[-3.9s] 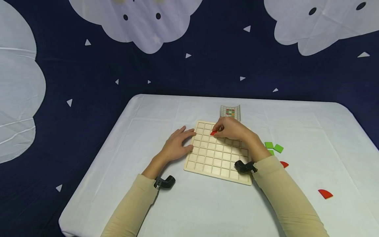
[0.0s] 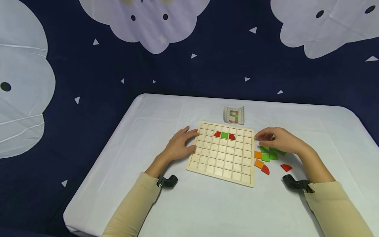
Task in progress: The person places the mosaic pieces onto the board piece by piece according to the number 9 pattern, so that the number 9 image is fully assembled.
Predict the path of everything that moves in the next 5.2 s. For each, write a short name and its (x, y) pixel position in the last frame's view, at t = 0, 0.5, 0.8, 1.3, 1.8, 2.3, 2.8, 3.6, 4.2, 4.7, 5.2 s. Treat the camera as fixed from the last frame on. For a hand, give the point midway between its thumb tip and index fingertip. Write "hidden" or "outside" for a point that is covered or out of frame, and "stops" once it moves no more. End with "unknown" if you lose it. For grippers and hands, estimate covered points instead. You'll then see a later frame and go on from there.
green square tile: (264, 149) (263, 148) (263, 147) (262, 146) (261, 144) (259, 143) (253, 142) (245, 140) (241, 139) (238, 138) (233, 138)
right hand: (258, 141) (262, 146) (263, 147) (263, 147) (261, 145) (259, 144) (253, 142) (245, 140) (241, 140) (237, 139) (233, 138)

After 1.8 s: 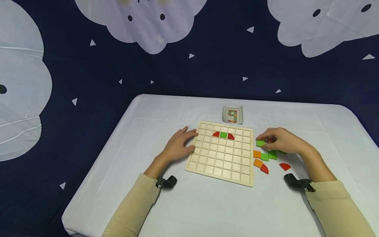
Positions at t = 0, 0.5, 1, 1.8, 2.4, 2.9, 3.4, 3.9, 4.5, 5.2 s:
green square tile: (260, 144) (258, 142) (252, 141) (244, 139) (240, 138) (236, 138) (232, 137) (228, 137) (224, 137) (221, 136)
right hand: (260, 144) (258, 143) (252, 142) (244, 140) (240, 140) (236, 139) (232, 138) (228, 137) (225, 137) (221, 137)

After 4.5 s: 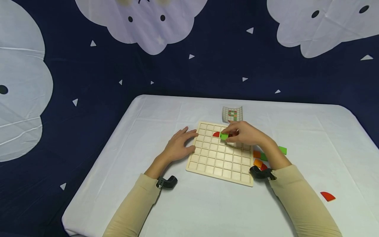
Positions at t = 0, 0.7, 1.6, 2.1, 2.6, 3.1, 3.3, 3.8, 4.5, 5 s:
green square tile: (224, 137) (221, 136) (217, 138) stops
right hand: (225, 137) (221, 137) (216, 138) (215, 140) (215, 141) (215, 140) (216, 140) (220, 139) (227, 140) (232, 142)

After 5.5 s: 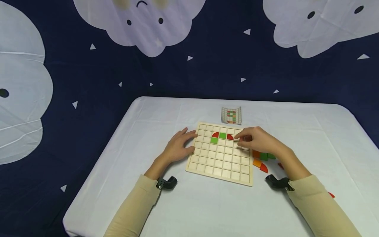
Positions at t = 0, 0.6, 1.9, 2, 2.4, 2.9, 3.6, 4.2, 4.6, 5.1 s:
red quarter-circle tile: (264, 168) (264, 168) (264, 168) (264, 168) (262, 167) (263, 166) (263, 160) (257, 157) stops
right hand: (237, 143) (240, 146) (252, 154) (252, 155) (256, 162) (259, 163) (264, 158) (261, 154) (258, 155) (254, 159)

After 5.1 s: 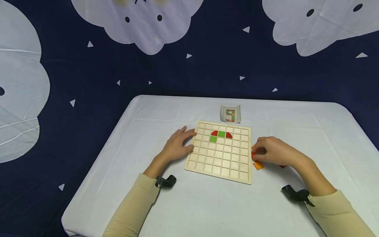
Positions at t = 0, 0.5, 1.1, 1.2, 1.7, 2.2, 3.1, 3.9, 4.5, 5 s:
red quarter-circle tile: (253, 155) (254, 156) (256, 153) (254, 153) (251, 149) (244, 146) (234, 143) (225, 141) (218, 140) (214, 140)
right hand: (253, 157) (255, 158) (256, 156) (254, 156) (251, 152) (244, 149) (234, 145) (225, 144) (219, 143) (213, 142)

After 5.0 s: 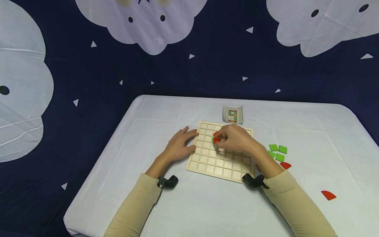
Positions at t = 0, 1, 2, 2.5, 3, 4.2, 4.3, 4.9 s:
right hand: (216, 143) (214, 149) (215, 147) (224, 144) (234, 142) (255, 142) (257, 142) (267, 145)

